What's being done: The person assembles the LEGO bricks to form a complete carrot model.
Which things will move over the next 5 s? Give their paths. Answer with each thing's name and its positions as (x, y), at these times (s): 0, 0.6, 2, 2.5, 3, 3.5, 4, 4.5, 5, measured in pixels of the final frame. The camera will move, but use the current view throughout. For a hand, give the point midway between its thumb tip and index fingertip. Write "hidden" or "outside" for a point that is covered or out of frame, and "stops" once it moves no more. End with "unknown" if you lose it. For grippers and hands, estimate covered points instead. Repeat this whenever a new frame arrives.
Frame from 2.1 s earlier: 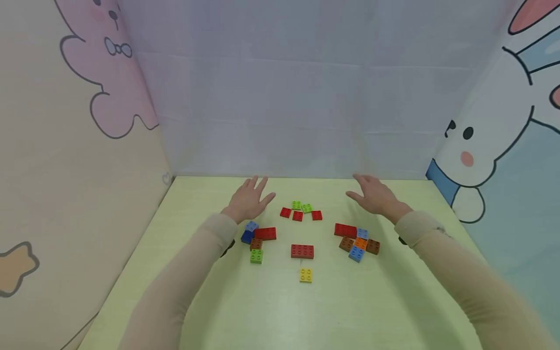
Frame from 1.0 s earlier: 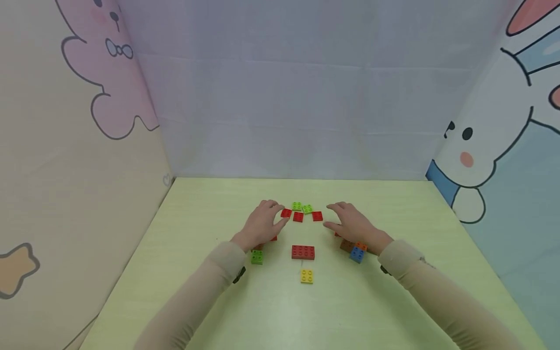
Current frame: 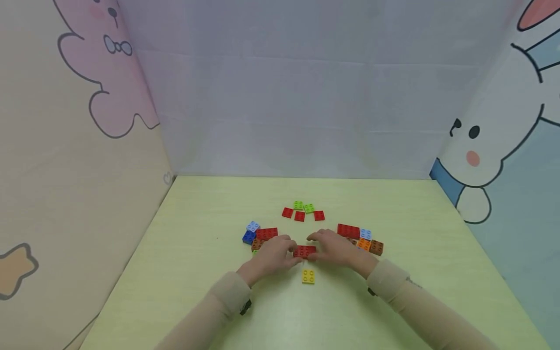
yellow square brick: (308, 276) (308, 276) (306, 270) (304, 261) (305, 256) hidden hidden hidden hidden
long red brick: (304, 252) (305, 251) (313, 243) (317, 241) (315, 246) (312, 249) stops
left hand: (299, 258) (305, 273) (304, 270) (302, 262) (303, 257) stops

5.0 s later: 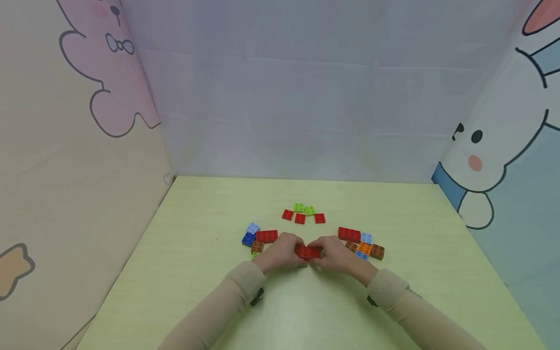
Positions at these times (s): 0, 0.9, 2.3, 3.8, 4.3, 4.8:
right hand: (306, 256) (305, 256) (305, 257) (326, 236) (338, 230) (342, 231)

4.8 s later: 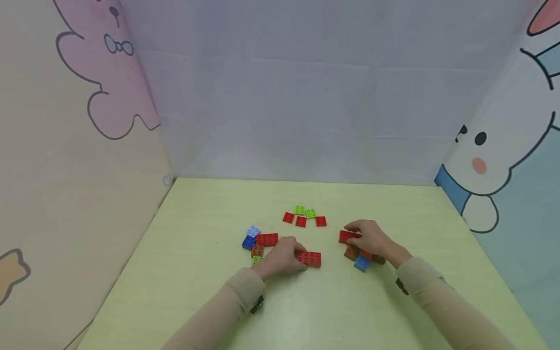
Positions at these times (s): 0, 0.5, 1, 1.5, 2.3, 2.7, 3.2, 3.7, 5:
long red brick: (350, 237) (349, 236) (349, 233) (343, 231) (333, 240) (330, 245) (326, 249) (324, 251) (322, 253)
right hand: (344, 234) (343, 236) (342, 233) (335, 233) (326, 241) (321, 247) (317, 250) (315, 252) (311, 255)

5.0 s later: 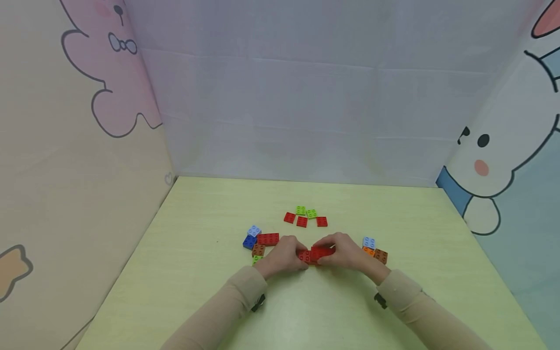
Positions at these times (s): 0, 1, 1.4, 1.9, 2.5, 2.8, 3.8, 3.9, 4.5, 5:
left hand: (307, 262) (307, 263) (307, 264) (307, 265) (308, 264) (307, 263) (289, 246) (286, 244) (276, 240) (274, 241)

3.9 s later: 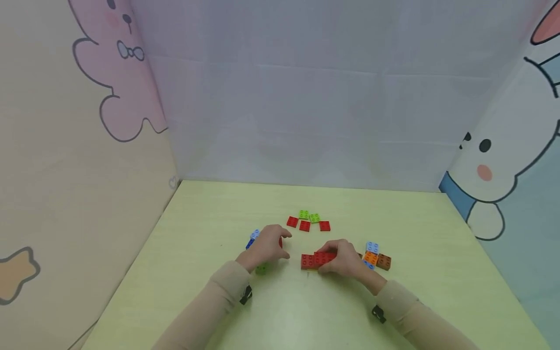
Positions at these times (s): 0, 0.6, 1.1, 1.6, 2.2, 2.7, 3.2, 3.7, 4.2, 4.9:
long red brick: (280, 242) (277, 242) (278, 242) (283, 238) (289, 243) (298, 249) (303, 254) stops
left hand: (289, 248) (279, 244) (277, 245) (285, 244) (294, 246) (302, 254) (308, 259) stops

